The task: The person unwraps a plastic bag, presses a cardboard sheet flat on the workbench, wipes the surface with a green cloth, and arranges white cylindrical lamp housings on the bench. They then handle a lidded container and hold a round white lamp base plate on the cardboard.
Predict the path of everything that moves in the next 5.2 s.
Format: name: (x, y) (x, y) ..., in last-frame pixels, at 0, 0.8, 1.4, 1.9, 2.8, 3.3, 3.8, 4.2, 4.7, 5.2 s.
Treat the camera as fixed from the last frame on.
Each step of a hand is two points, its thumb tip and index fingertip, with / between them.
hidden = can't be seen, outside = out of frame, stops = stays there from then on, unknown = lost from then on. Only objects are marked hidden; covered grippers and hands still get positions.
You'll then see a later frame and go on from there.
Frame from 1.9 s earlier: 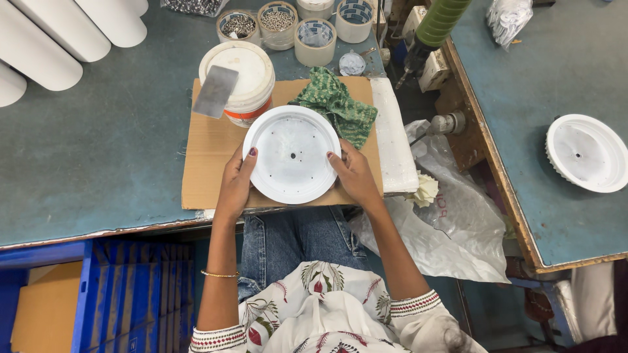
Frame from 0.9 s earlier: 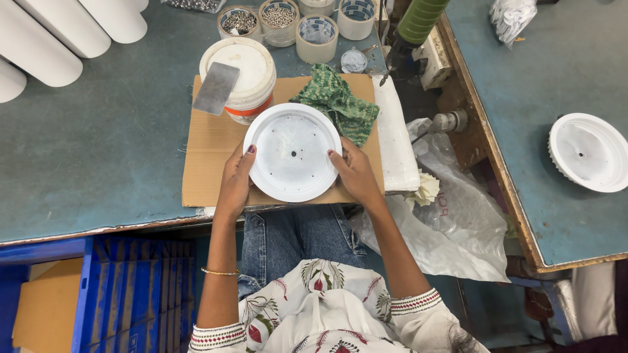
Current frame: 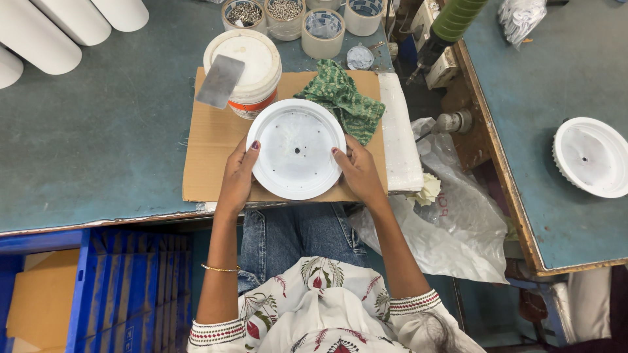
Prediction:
left hand: (255, 145)/(262, 130) (264, 146)/(265, 129) (304, 225)/(318, 197) outside (255, 168)/(247, 174) (255, 159)/(251, 165) (263, 143)/(266, 150) (263, 139)/(264, 155) (243, 140)/(251, 167) (250, 222)/(251, 231)
right hand: (335, 151)/(330, 136) (336, 150)/(331, 139) (337, 147)/(330, 140) (340, 146)/(333, 137) (543, 84)/(539, 49) outside (345, 142)/(342, 133) (345, 142)/(345, 140) (349, 145)/(356, 153) (334, 145)/(337, 137)

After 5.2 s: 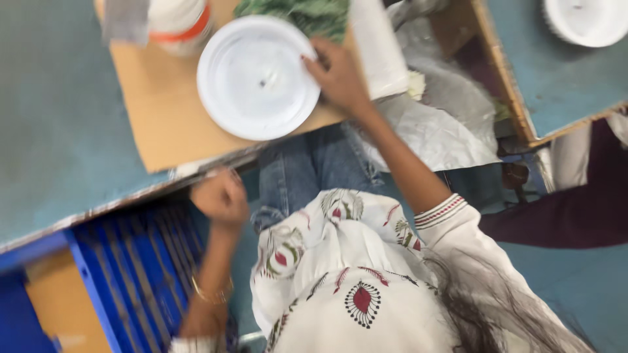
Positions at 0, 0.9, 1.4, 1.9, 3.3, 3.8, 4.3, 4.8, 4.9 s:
round white lamp base plate: (260, 78) (256, 78) (257, 77) (263, 75) (263, 74) (251, 66) (280, 27) (280, 17) (279, 19)
blue plastic crate: (98, 289) (98, 289) (98, 289) (98, 289) (98, 289) (98, 289) outside outside outside
left hand: (236, 171)/(240, 180) (336, 236)/(340, 228) (338, 201)/(341, 199) (374, 261)/(385, 258) (247, 136)/(246, 141) (173, 168)/(183, 177) (121, 303)/(85, 322) (122, 311)/(116, 314) (119, 311)/(116, 313)
right hand: (303, 59)/(303, 49) (300, 59)/(303, 53) (301, 58)/(302, 51) (305, 55)/(305, 47) (304, 56)/(303, 51) (306, 55)/(303, 43) (323, 12)/(324, 15) (320, 0)/(321, 3) outside/(321, 2)

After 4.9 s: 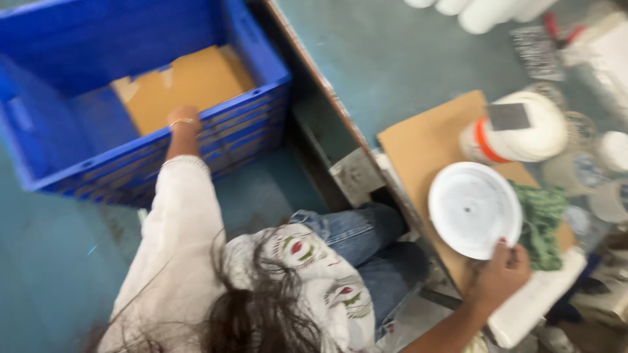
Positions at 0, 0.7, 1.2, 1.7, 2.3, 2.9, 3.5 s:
round white lamp base plate: (475, 211) (465, 207) (468, 209) (473, 211) (459, 214) (445, 202) (445, 200)
blue plastic crate: (142, 98) (194, 146) (218, 169) (219, 169) (264, 135) (484, 191) (484, 191)
left hand: (197, 117)/(195, 114) (222, 158)/(217, 152) (243, 202)/(238, 197) (274, 207)/(272, 180) (294, 196)/(295, 177) (339, 215)/(341, 221) (358, 272)/(355, 291)
right hand: (503, 240)/(501, 242) (494, 239)/(490, 239) (499, 240)/(494, 240) (503, 244)/(497, 244) (491, 250)/(490, 246) (475, 238)/(475, 237) (475, 235)/(476, 234)

